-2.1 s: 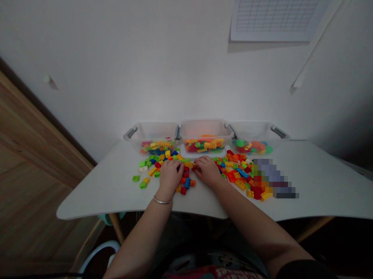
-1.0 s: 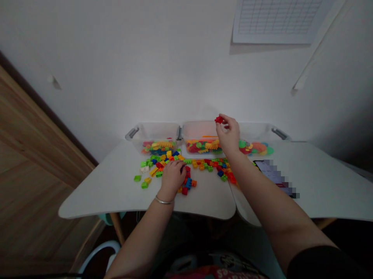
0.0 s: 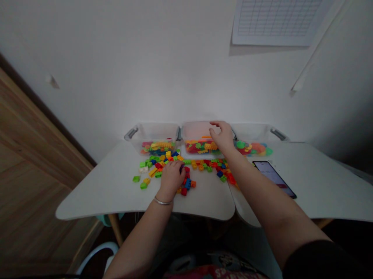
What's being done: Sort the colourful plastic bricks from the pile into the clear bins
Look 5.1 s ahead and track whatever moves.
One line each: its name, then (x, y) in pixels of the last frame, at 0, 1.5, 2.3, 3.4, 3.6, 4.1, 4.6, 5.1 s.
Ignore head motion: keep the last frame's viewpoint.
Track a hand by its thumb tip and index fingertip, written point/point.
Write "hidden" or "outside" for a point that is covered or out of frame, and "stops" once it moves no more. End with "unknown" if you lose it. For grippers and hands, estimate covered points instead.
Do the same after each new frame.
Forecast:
small yellow brick: (194, 165) (194, 165) (221, 133) hidden hidden hidden hidden hidden
right hand: (211, 130)/(210, 125) (202, 169)/(201, 165) (219, 136)/(222, 132) (218, 126)/(218, 121) (209, 143)/(207, 140) (195, 172)/(191, 165) (198, 170)/(201, 170) (200, 171)/(201, 166)

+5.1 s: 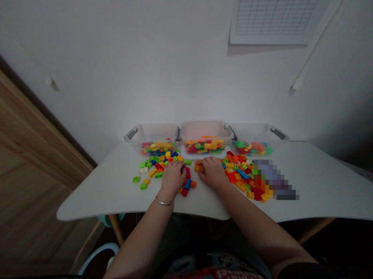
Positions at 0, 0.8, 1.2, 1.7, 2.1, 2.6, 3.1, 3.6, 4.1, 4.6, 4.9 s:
yellow brick: (199, 167) (207, 148) (214, 128) hidden hidden hidden hidden hidden hidden hidden hidden
small orange brick: hidden (197, 164) (197, 164) (197, 164) (197, 164) (197, 164) (198, 165) (199, 166) (202, 161) (223, 122) (217, 129)
right hand: (200, 171)/(200, 166) (209, 152)/(210, 148) (217, 131)/(218, 129) (220, 133)/(219, 132) (220, 131)/(220, 129) (200, 166)/(196, 159) (197, 171)/(195, 165) (200, 170)/(198, 169) (202, 163)/(198, 159) (222, 124)/(223, 120) (215, 131)/(216, 124)

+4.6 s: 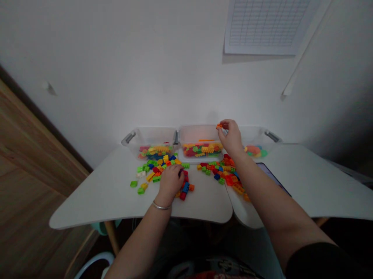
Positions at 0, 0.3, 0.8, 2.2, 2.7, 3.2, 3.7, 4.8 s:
small orange brick: (219, 126) (214, 133) hidden hidden hidden hidden hidden hidden
small yellow brick: (199, 167) (199, 167) (199, 167) (200, 169) (202, 165) (223, 125) (212, 134) hidden
right hand: (219, 129)/(220, 124) (212, 135)/(213, 129) (214, 135)/(214, 129) (200, 172)/(199, 172) (203, 168)/(199, 160) (221, 128)/(228, 119) (212, 136)/(212, 132) (202, 169)/(200, 164)

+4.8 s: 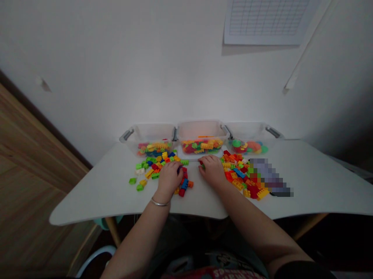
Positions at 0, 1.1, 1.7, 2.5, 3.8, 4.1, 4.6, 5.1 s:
red brick: (201, 162) (197, 166) (206, 147) (210, 133) hidden hidden hidden hidden
small green brick: (203, 167) (203, 167) (203, 167) (203, 167) (203, 168) (203, 169) (204, 169) (208, 159)
right hand: (201, 166)/(199, 161) (199, 168)/(195, 165) (207, 150)/(206, 145) (210, 133)/(212, 133) (203, 170)/(202, 166) (204, 170)/(201, 167) (204, 171)/(202, 168) (205, 158)/(203, 156)

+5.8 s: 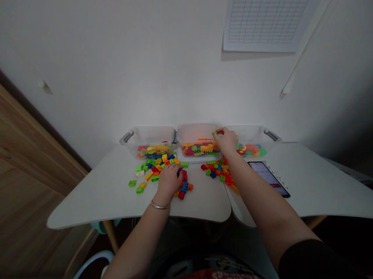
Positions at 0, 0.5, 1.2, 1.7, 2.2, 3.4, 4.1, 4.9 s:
orange square brick: (190, 187) (190, 187) (190, 187) (193, 187) hidden (203, 176) (214, 157) (206, 133)
long green brick: (184, 165) (184, 165) (184, 165) (189, 164) (201, 163) stops
light blue brick: (185, 187) (185, 187) (185, 187) (187, 186) hidden (196, 179) stops
left hand: (181, 172)/(183, 168) (181, 171)/(183, 169) (183, 170)/(185, 168) (193, 184)/(190, 168) (198, 175)/(196, 164) (193, 170)/(191, 163) stops
right hand: (215, 133)/(217, 133) (217, 137)/(220, 130) (205, 174)/(207, 161) (208, 172)/(206, 162) (209, 170)/(207, 161) (204, 177)/(202, 174) (214, 159)/(216, 155) (206, 134)/(208, 132)

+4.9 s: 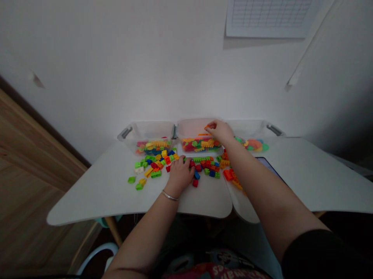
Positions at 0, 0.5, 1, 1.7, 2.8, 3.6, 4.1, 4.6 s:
small dark blue brick: (212, 174) (212, 174) (209, 170) (204, 166) hidden hidden hidden hidden
red brick: hidden hidden hidden hidden (202, 167) (202, 168) (202, 168) (208, 158)
right hand: (206, 129)/(209, 127) (209, 142)/(208, 138) (202, 171)/(200, 164) (205, 168)/(204, 164) (208, 132)/(209, 129) (203, 170)/(199, 166) (203, 171)/(199, 166) (208, 162)/(208, 156)

